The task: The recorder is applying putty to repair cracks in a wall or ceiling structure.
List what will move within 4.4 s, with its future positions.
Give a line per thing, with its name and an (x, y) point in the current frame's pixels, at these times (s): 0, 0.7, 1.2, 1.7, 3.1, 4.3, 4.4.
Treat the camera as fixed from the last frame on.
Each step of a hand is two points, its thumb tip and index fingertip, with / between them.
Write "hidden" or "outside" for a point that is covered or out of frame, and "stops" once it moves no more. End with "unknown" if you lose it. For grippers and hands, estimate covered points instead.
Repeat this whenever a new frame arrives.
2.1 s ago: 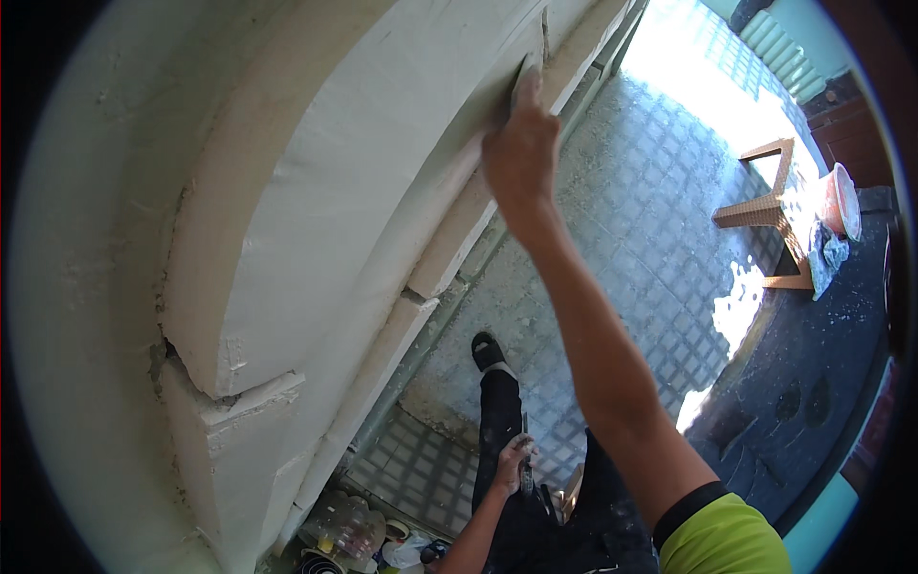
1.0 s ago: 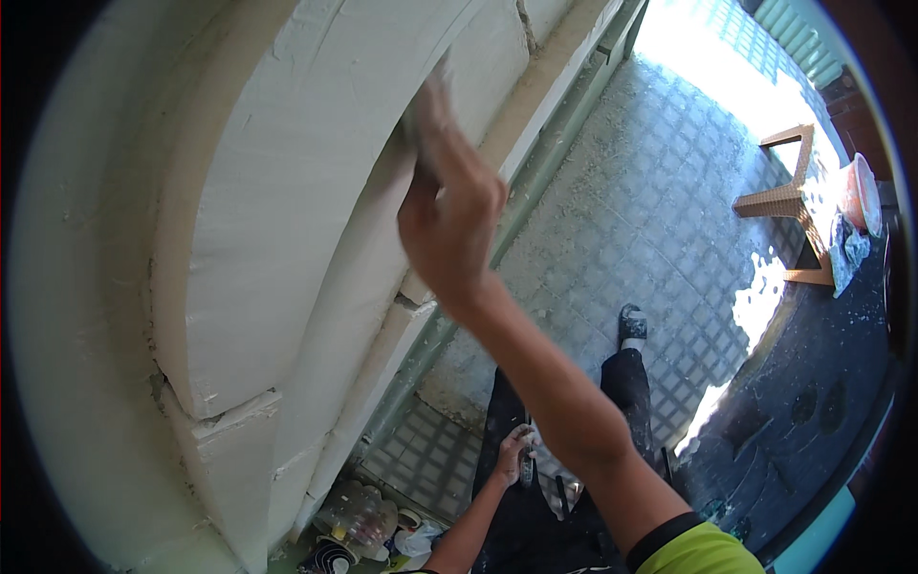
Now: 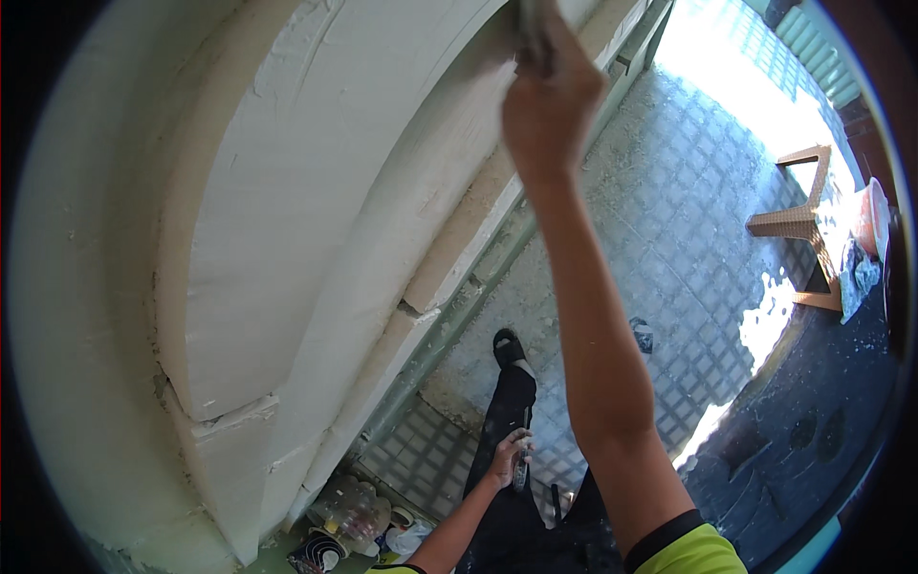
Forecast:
white pipe wrapped in sandpaper: (531, 29) (410, 197) (439, 191) (469, 163) (433, 215) (442, 152) (504, 124)
right hand: (530, 49)/outside (429, 241)/(400, 199) (442, 218)/(426, 193) (455, 166)/(480, 126) (424, 219)/(474, 165) (433, 167)/(465, 105) (491, 136)/(529, 91)

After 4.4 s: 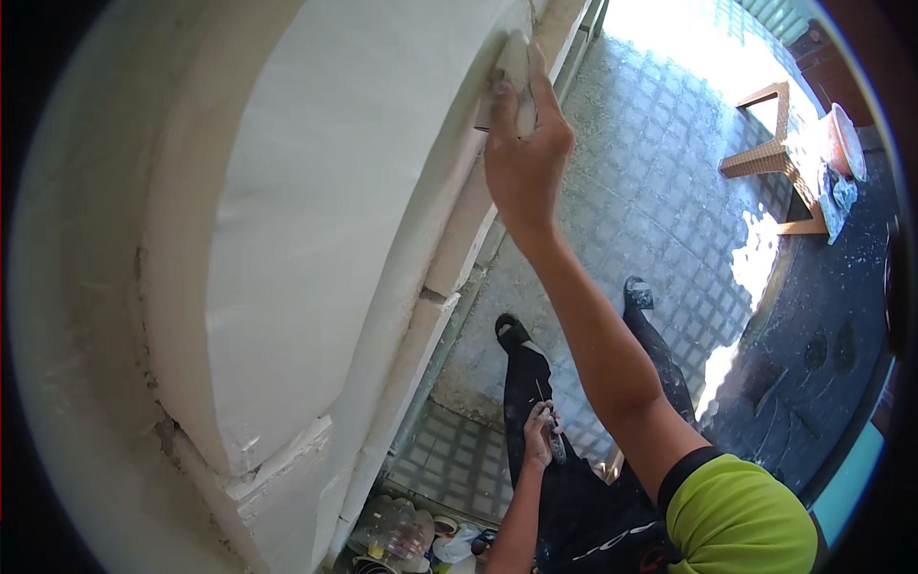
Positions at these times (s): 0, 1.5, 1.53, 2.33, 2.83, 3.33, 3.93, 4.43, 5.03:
white pipe wrapped in sandpaper: (511, 82) (449, 198) (453, 196) (546, 35) (546, 12) outside (518, 42) (502, 312) (589, 358)
metal putty knife with dark handle: (552, 428) (569, 427) (569, 424) (577, 416) (578, 425) (563, 443) (561, 429) (573, 437) (590, 335)
left hand: (544, 415)/(544, 407) (562, 398)/(562, 391) (563, 397)/(563, 390) (569, 396)/(570, 389) (567, 398)/(566, 389) (552, 411)/(556, 401) (553, 410)/(553, 403) (538, 406)/(548, 397) (593, 361)/(598, 359)
right hand: (500, 94)/(531, 49) (455, 182)/(483, 128) (458, 177)/(485, 123) (527, 38)/(543, 22) (519, 14)/outside outside (497, 44)/(513, 7) (511, 336)/(499, 281) (611, 394)/(621, 337)

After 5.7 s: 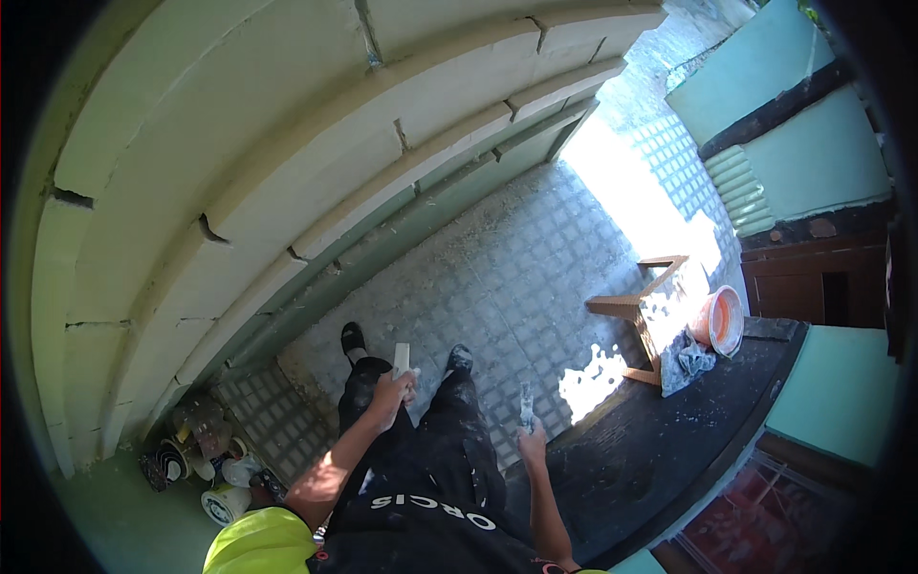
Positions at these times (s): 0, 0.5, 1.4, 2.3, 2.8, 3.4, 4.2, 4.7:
white pipe wrapped in sandpaper: (402, 366) (321, 376) (407, 204) (395, 207) (401, 205) (396, 205) stops
metal putty knife with dark handle: (526, 410) (515, 343) (495, 82) (521, 72) (550, 71) (552, 52) (561, 63) (570, 74)
left hand: (412, 372)/(408, 380) (335, 373)/(342, 380) (419, 204)/(415, 191) (409, 206)/(405, 195) (413, 208)/(409, 198) (407, 208)/(403, 199) stops
right hand: (515, 427)/(525, 415) (506, 358)/(510, 353) (482, 89)/(503, 79) (517, 75)/(527, 70) (535, 75)/(545, 72) (538, 56)/(558, 48) (556, 63)/(567, 60) (566, 74)/(570, 73)

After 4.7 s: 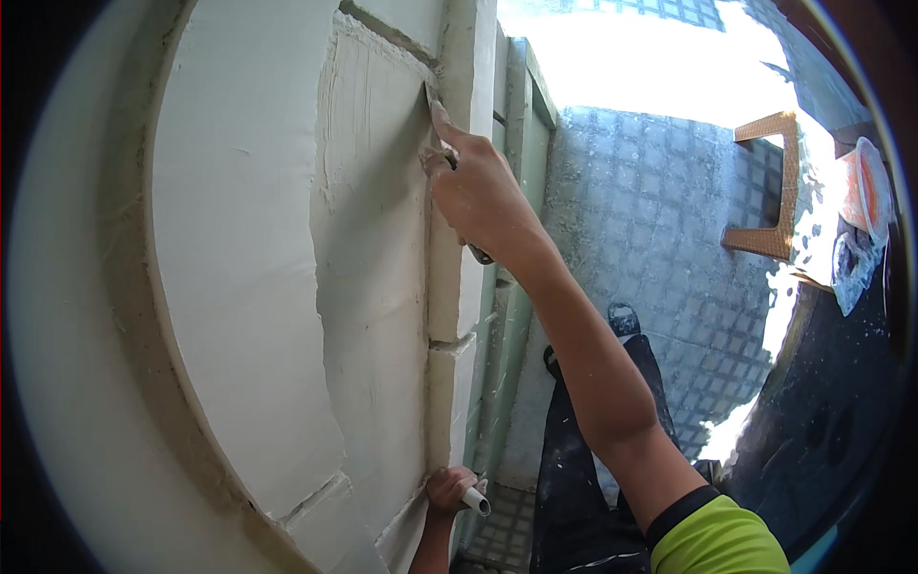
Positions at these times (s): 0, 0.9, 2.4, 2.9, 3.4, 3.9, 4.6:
metal putty knife with dark handle: (442, 141) (432, 291) (431, 177) (429, 103) (407, 99) (391, 110) (376, 121)
right hand: (434, 167)/(440, 127) (427, 314)/(432, 250) (419, 162)/(433, 121) (414, 110)/(418, 75) (391, 113)/(391, 76) (368, 116)/(371, 83) (362, 110)/(360, 77)

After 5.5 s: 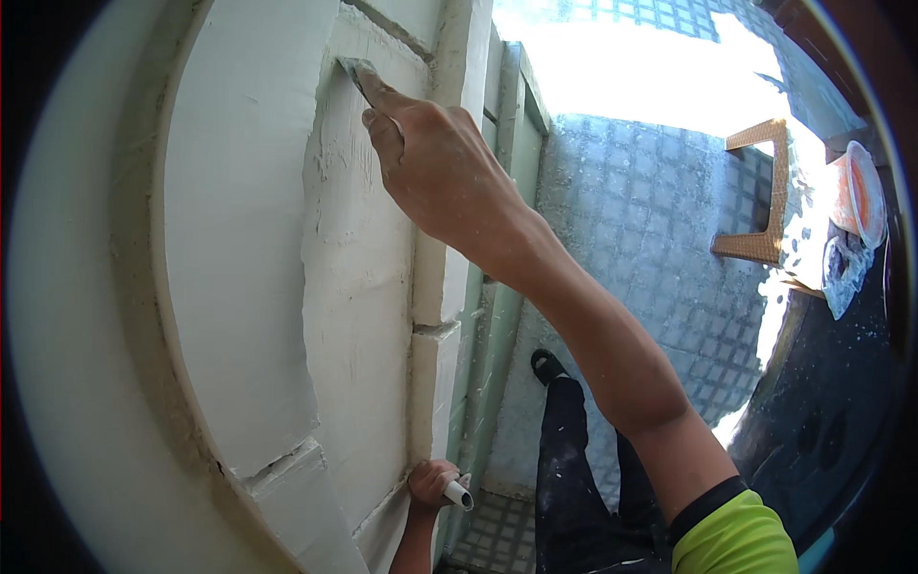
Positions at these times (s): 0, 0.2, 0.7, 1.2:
metal putty knife with dark handle: (373, 100) (380, 87) (380, 99) (409, 89)
right hand: (372, 125)/(371, 100) (373, 110)/(374, 81) (372, 79)/(372, 49) (386, 98)/(389, 80)

